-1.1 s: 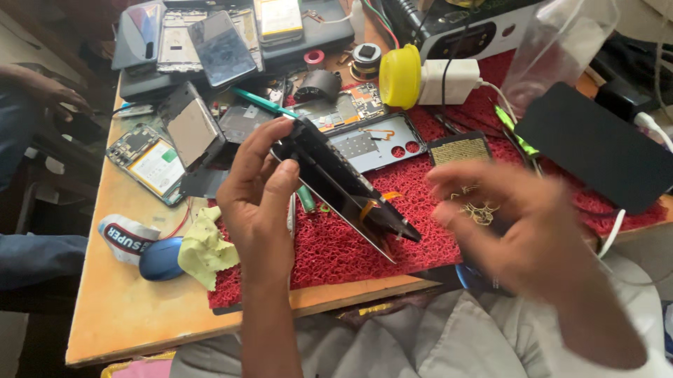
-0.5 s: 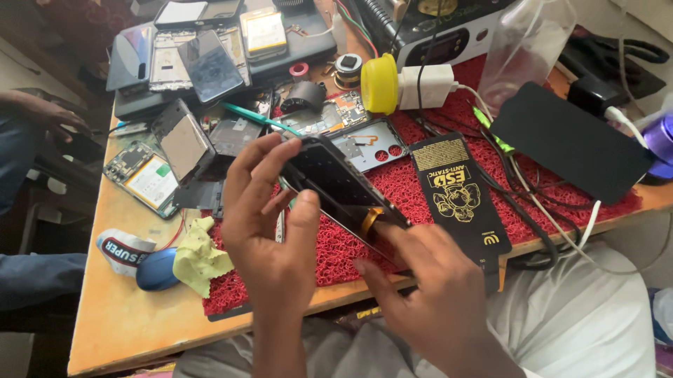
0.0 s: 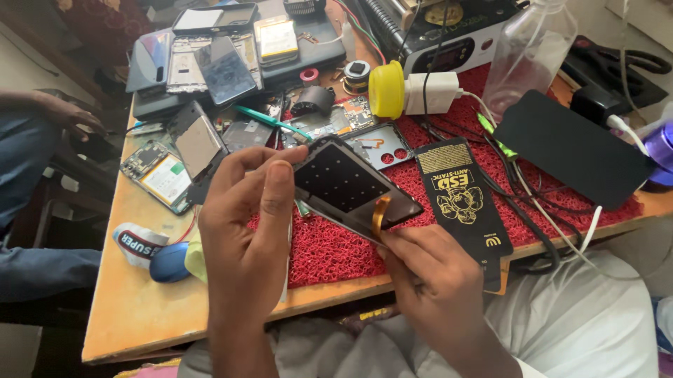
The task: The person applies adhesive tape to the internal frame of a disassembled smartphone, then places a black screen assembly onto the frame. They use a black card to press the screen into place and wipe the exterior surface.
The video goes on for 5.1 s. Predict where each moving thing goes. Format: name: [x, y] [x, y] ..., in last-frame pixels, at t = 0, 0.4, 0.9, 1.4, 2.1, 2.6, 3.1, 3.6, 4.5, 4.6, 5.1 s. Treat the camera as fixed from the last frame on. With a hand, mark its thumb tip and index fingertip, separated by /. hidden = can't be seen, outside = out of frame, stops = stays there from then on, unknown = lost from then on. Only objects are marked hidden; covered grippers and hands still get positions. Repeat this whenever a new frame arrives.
smartphone internal frame with dotted black pad: [352, 182] [348, 193] [361, 198] [397, 194] [344, 218] [319, 234] [299, 257] [292, 253] [356, 265] [365, 262] [388, 321]
black screen assembly with silver back and orange flex cable: [336, 220] [333, 240] [365, 244] [401, 243] [347, 281] [342, 286] [336, 302] [344, 303] [436, 310] [447, 308] [527, 310]
left hand: [287, 171]/[298, 153] [281, 182]/[286, 166] [337, 202]/[334, 183] [392, 205]/[393, 181] [307, 242]/[299, 219] [270, 266]/[270, 244] [267, 276]/[272, 275] [255, 271]/[272, 275] [309, 307]/[332, 295] [318, 303]/[342, 291] [362, 372]/[370, 325]
right hand: [384, 249]/[386, 231] [384, 268]/[382, 244] [402, 219]/[415, 214] [418, 237]/[437, 211] [390, 295]/[380, 268] [364, 280]/[400, 226] [378, 288]/[386, 229] [372, 288]/[388, 258] [483, 297]/[591, 257] [494, 296]/[603, 249] [500, 273]/[522, 246]

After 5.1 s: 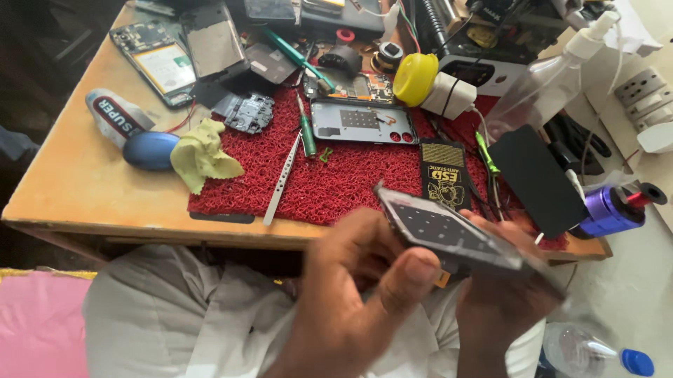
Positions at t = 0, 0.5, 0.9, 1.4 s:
smartphone internal frame with dotted black pad: [447, 229] [459, 163] [495, 202] [426, 196]
black screen assembly with silver back and orange flex cable: [500, 275] [530, 188] [531, 209] [525, 186]
left hand: [431, 254]/[409, 242] [460, 173]/[456, 142] [479, 199]/[494, 160] [440, 191]/[442, 161]
right hand: [484, 246]/[514, 225] [472, 202]/[492, 188] [496, 220]/[501, 188] [498, 208]/[512, 184]

